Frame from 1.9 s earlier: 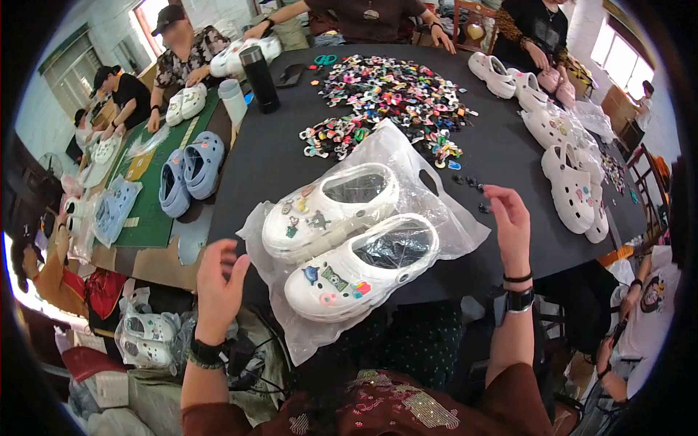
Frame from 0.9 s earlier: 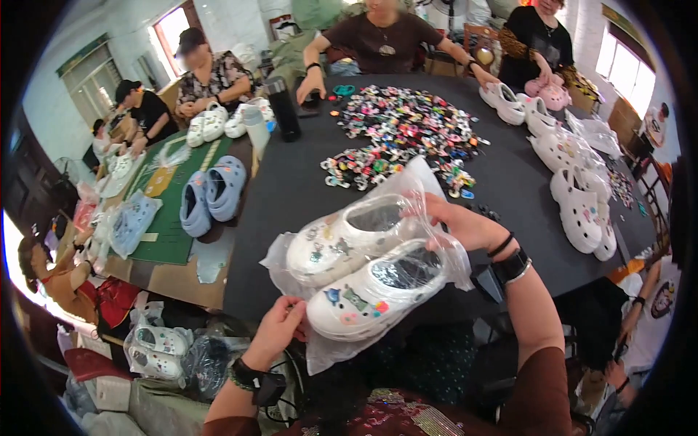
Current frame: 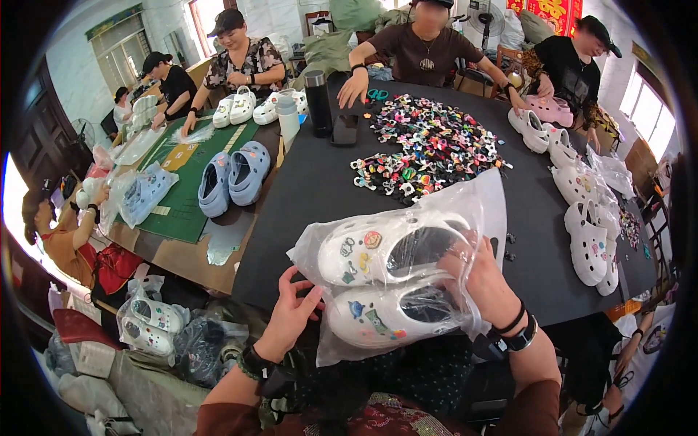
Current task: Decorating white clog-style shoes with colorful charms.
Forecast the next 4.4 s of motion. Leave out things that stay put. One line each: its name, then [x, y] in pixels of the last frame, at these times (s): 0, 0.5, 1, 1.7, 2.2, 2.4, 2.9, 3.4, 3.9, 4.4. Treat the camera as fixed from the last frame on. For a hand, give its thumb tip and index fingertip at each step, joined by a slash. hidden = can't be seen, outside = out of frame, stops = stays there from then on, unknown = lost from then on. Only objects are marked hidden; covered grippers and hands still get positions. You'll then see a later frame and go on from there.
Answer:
white clog with yellow and orange charms: [390, 251] [422, 247] [459, 215] [434, 221] [433, 222] [433, 222] [433, 222] [433, 222] [433, 222] [426, 232]
white clog with banknote charm: [395, 314] [422, 323] [444, 276] [413, 275] [414, 274] [414, 274] [414, 274] [414, 274] [414, 274] [397, 277]
clear plastic shoe bag: [398, 270] [408, 279] [332, 259] [236, 229] [229, 233] [213, 221] [178, 125] [189, 183] [194, 179] [194, 179]
red, blue and yellow charm: [398, 335] [424, 315] [449, 294] [405, 281] [405, 277] [405, 277] [405, 277] [405, 277] [405, 277] [379, 269]
left hand: [319, 289]/[300, 270] [321, 278]/[327, 266] [234, 252]/[238, 241] [217, 267]/[215, 265] [213, 271]/[209, 259] [190, 245]/[182, 230] [161, 134]/[154, 125] [198, 185]/[196, 186] [356, 294]/[339, 246] [356, 280]/[350, 240]
right hand: [440, 286]/[445, 272] [483, 292]/[482, 277] [495, 272]/[504, 265] [456, 270]/[468, 260] [462, 292]/[483, 245] [483, 296]/[500, 245] [491, 297]/[501, 258] [484, 294]/[490, 256] [486, 272]/[504, 239] [460, 307]/[476, 268]

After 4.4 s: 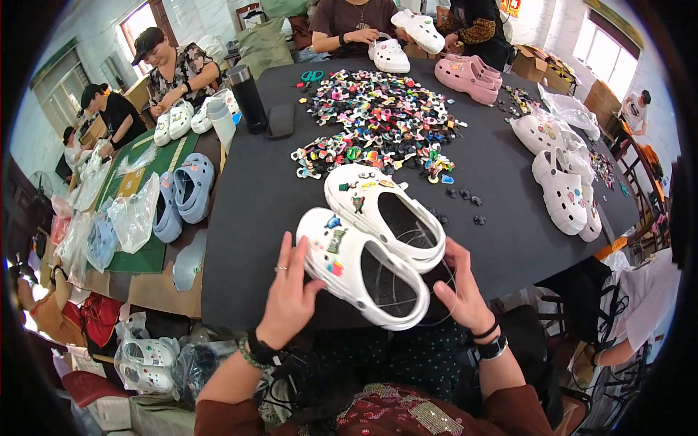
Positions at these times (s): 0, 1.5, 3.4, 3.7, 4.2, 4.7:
white clog with yellow and orange charms: [382, 214] [337, 217] [336, 233] [336, 234] [333, 234] [328, 238]
white clog with banknote charm: [360, 268] [257, 218] stops
left hand: [318, 280]/[301, 239] [346, 210]/[355, 209] [363, 262]/[363, 260] [359, 262]/[359, 256] stops
right hand: [434, 288]/[445, 242] [356, 333]/[348, 322] [358, 244]/[354, 237] [353, 240]/[351, 236] [351, 234]/[350, 229] [351, 231]/[348, 230]

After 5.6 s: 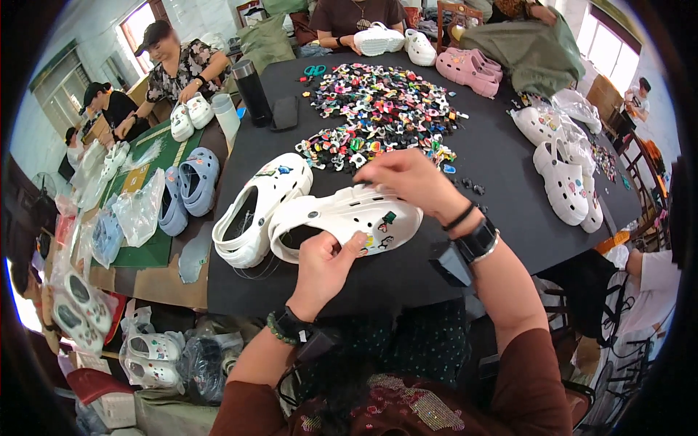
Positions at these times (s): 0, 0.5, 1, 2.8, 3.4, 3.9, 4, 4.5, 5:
white clog with yellow and orange charms: [347, 222] [354, 239] [350, 252] stops
white clog with banknote charm: [262, 207] [262, 207] [273, 201] [302, 192] [292, 202] [301, 202] [300, 199] [303, 182] [308, 180]
red, blue and yellow charm: hidden hidden hidden [313, 180] [321, 188] [325, 173] [317, 166] [419, 156] hidden
left hand: [363, 236]/[361, 233] [343, 209]/[356, 215] [243, 188]/[255, 185] [317, 197]/[318, 186] [322, 203]/[323, 197] [326, 206]/[324, 199] [324, 206]/[323, 197] [321, 203]/[311, 197] [281, 206]/[275, 204]
right hand: [366, 177]/[360, 181] [437, 185]/[439, 180] [412, 230]/[413, 192] [357, 208]/[350, 184] [327, 203]/[316, 182] [319, 173]/[319, 170] [315, 166]/[315, 167] [420, 166]/[419, 151] [457, 226]/[457, 211]

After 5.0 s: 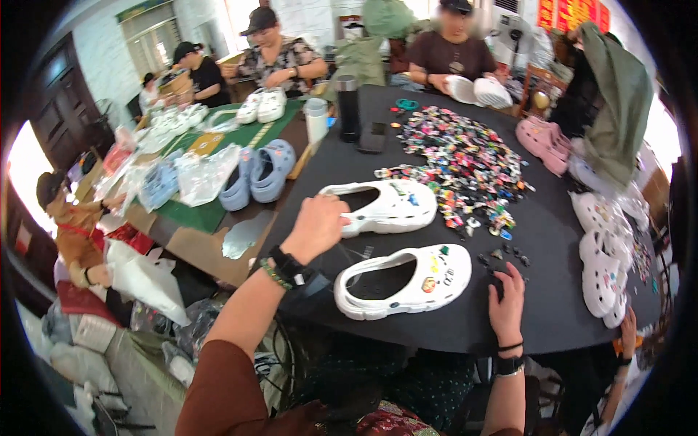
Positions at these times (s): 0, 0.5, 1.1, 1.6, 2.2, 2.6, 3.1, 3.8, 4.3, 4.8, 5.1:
white clog with yellow and orange charms: [404, 281] [405, 284] [408, 278] [289, 178] [246, 149] [253, 140] stops
white clog with banknote charm: [380, 207] [391, 224] [388, 222] [257, 146] [225, 159] [218, 179] [203, 193] [212, 185] [214, 160] stops
white clog with pill and heart charms: hidden hidden hidden hidden hidden hidden hidden hidden hidden [184, 359] [197, 377]
left hand: [347, 222]/[343, 218] [377, 283]/[367, 247] [374, 272]/[369, 262] [254, 183]/[244, 180] [231, 157]/[215, 151] [239, 174]/[232, 187] [228, 176]/[215, 171] [221, 206]/[206, 203] [226, 182]/[214, 167] [196, 316]/[182, 307] [182, 339]/[173, 345]
right hand: [495, 289]/[499, 275] [493, 287]/[495, 278] [495, 288]/[497, 278] [495, 289]/[497, 280] [497, 289]/[498, 282] [501, 291]/[503, 283] [499, 291]/[500, 283] [504, 293]/[505, 285] [504, 290]/[504, 283] [506, 280]/[507, 270] [506, 277]/[507, 266]

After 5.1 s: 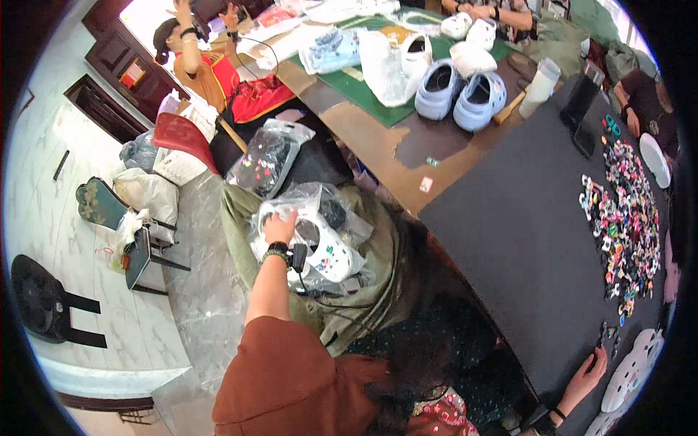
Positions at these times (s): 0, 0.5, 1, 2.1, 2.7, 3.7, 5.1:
white clog with green charm: [325, 246] [338, 248] [341, 234] [612, 335] [589, 317] [607, 299] [601, 290]
white clog with pill and heart charms: [286, 256] [311, 267] [297, 233] [597, 388] [544, 389] [553, 314] [545, 310]
clear plastic bag with barcode: [305, 245] [322, 244] [319, 223] [577, 338] [545, 336] [590, 331] [559, 286]
left hand: [294, 213]/[278, 213] [305, 226]/[293, 228] [256, 183]/[260, 189] [586, 369]/[592, 376] [470, 374]/[476, 360] [583, 201]/[583, 208] [547, 287]/[585, 259]
right hand: [595, 358]/[602, 349] [592, 363]/[598, 355] [589, 358]/[594, 352] [584, 357]/[591, 349] [578, 364]/[593, 349] [616, 379]/[602, 363] [580, 337]/[583, 340]

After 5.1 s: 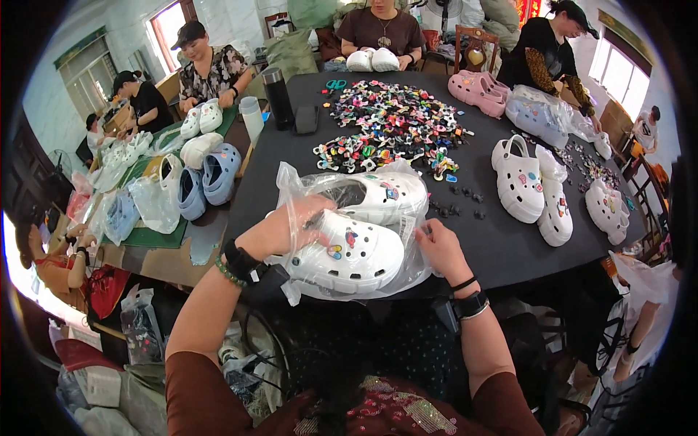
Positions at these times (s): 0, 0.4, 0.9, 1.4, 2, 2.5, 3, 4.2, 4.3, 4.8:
white clog with green charm: [365, 198] [371, 200] [366, 204] [390, 242] [355, 195] [338, 193] [329, 187] stops
white clog with pill and heart charms: [340, 257] [340, 259] [329, 273] [329, 283] [320, 264] [324, 257] [333, 237] stops
clear plastic bag with barcode: [349, 231] [351, 231] [368, 236] [386, 250] [438, 249] [465, 251] [448, 256] [328, 273] [264, 268] [171, 155]
left hand: [324, 245]/[333, 200] [324, 231]/[340, 212] [314, 257]/[328, 238] [332, 283]/[356, 268] [307, 246]/[319, 225] [301, 233]/[317, 221] [286, 208]/[283, 187] [355, 338]/[354, 305] [291, 313]/[285, 281] [154, 179]/[136, 165]
right hand: [417, 232]/[427, 228] [416, 234]/[423, 232] [473, 209]/[470, 215] [460, 199]/[467, 178] [534, 207]/[527, 205] [561, 234]/[555, 229] [509, 281]/[532, 249] [387, 359]/[373, 346] [393, 341]/[381, 323] [422, 256]/[417, 249]

